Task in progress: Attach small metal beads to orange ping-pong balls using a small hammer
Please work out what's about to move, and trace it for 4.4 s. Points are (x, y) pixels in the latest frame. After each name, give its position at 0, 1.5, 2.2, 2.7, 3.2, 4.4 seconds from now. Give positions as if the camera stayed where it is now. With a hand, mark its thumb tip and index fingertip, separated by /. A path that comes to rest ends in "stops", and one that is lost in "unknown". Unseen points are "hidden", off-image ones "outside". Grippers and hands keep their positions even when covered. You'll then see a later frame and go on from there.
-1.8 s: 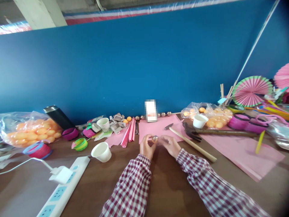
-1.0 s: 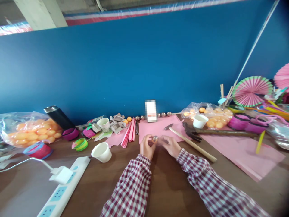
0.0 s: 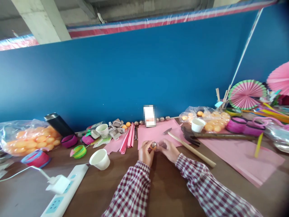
orange ping-pong ball with metal beads: (154, 145) (155, 146) (154, 145) (148, 142) stops
small hammer with light wooden handle: (188, 147) (188, 147) (188, 147) (188, 147) (185, 148) (175, 146)
left hand: (153, 150)/(155, 141) (155, 150)/(156, 141) (156, 145)/(155, 141) (152, 145)/(148, 137) (149, 145)/(145, 139) (148, 145)/(146, 139)
right hand: (157, 148)/(158, 145) (156, 147)/(154, 143) (158, 146)/(155, 141) (178, 139)/(174, 136) (176, 140)/(170, 136) (166, 144)/(159, 134)

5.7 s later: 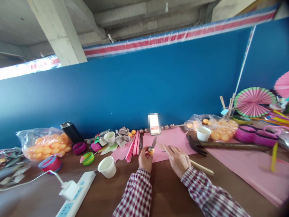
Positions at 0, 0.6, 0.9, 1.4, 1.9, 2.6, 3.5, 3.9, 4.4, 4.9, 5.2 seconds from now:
orange ping-pong ball with metal beads: (150, 151) (152, 151) (155, 151) (154, 151) (155, 151) (155, 152) (155, 152) (155, 152) (156, 152) stops
small hammer with light wooden handle: (180, 157) (195, 154) (194, 156) stops
left hand: (153, 154)/(150, 147) (155, 153)/(152, 147) (157, 154)/(153, 147) (157, 154)/(154, 147) (158, 155)/(154, 147) (158, 155)/(154, 147) (158, 155)/(154, 147) (158, 155)/(155, 147) (158, 155)/(155, 148) stops
right hand: (171, 153)/(164, 143) (181, 145)/(179, 141) (179, 145)/(174, 141) (165, 152)/(163, 153) (167, 150)/(164, 150) (164, 152)/(162, 152) (163, 153)/(162, 156) (162, 154)/(161, 156) stops

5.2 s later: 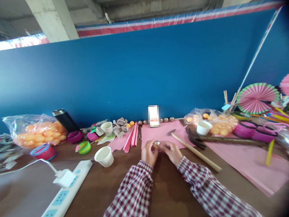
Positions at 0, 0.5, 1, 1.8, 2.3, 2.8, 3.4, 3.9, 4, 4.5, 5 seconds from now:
right hand: (160, 146)/(159, 148) (160, 146)/(159, 148) (160, 147)/(159, 150) (159, 147)/(159, 148) (159, 147)/(159, 149) (159, 148)/(160, 144) (160, 149)/(157, 144) (159, 149)/(158, 145) (159, 149)/(158, 144) (161, 146)/(159, 141) (161, 146)/(159, 142)

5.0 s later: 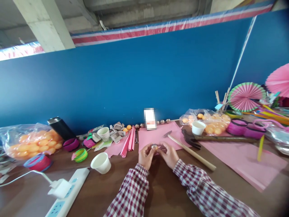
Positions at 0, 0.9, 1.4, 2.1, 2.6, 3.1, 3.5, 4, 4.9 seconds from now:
orange ping-pong ball with metal beads: (154, 148) (147, 145) (146, 146) (146, 146) (145, 145) (146, 147) (145, 147) stops
small hammer with light wooden handle: (189, 150) (189, 150) (178, 148) (175, 151) (177, 149) (175, 150) (174, 152) (175, 149) (176, 149)
left hand: (155, 148)/(155, 144) (151, 148)/(146, 141) (149, 146)/(147, 143) (149, 146)/(147, 143) (148, 146)/(147, 143) (150, 148)/(146, 143) stops
right hand: (157, 149)/(155, 144) (181, 141)/(175, 138) (168, 145)/(161, 137) (167, 147)/(159, 138) (167, 146)/(160, 137) (166, 147)/(159, 138) (164, 149)/(157, 140) (165, 148)/(159, 138) (167, 146)/(161, 137)

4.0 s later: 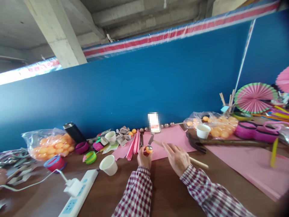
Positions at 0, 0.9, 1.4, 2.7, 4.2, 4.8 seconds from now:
small hammer with light wooden handle: (178, 153) (179, 152) (177, 156) (179, 152) (187, 150) (192, 153)
left hand: (153, 152)/(148, 147) (154, 150)/(149, 145) (153, 149)/(150, 146) (149, 147)/(149, 145) stops
right hand: (169, 151)/(162, 142) (171, 150)/(164, 140) (170, 151)/(163, 141) (171, 149)/(165, 139) (177, 145)/(170, 138) (177, 144)/(173, 139)

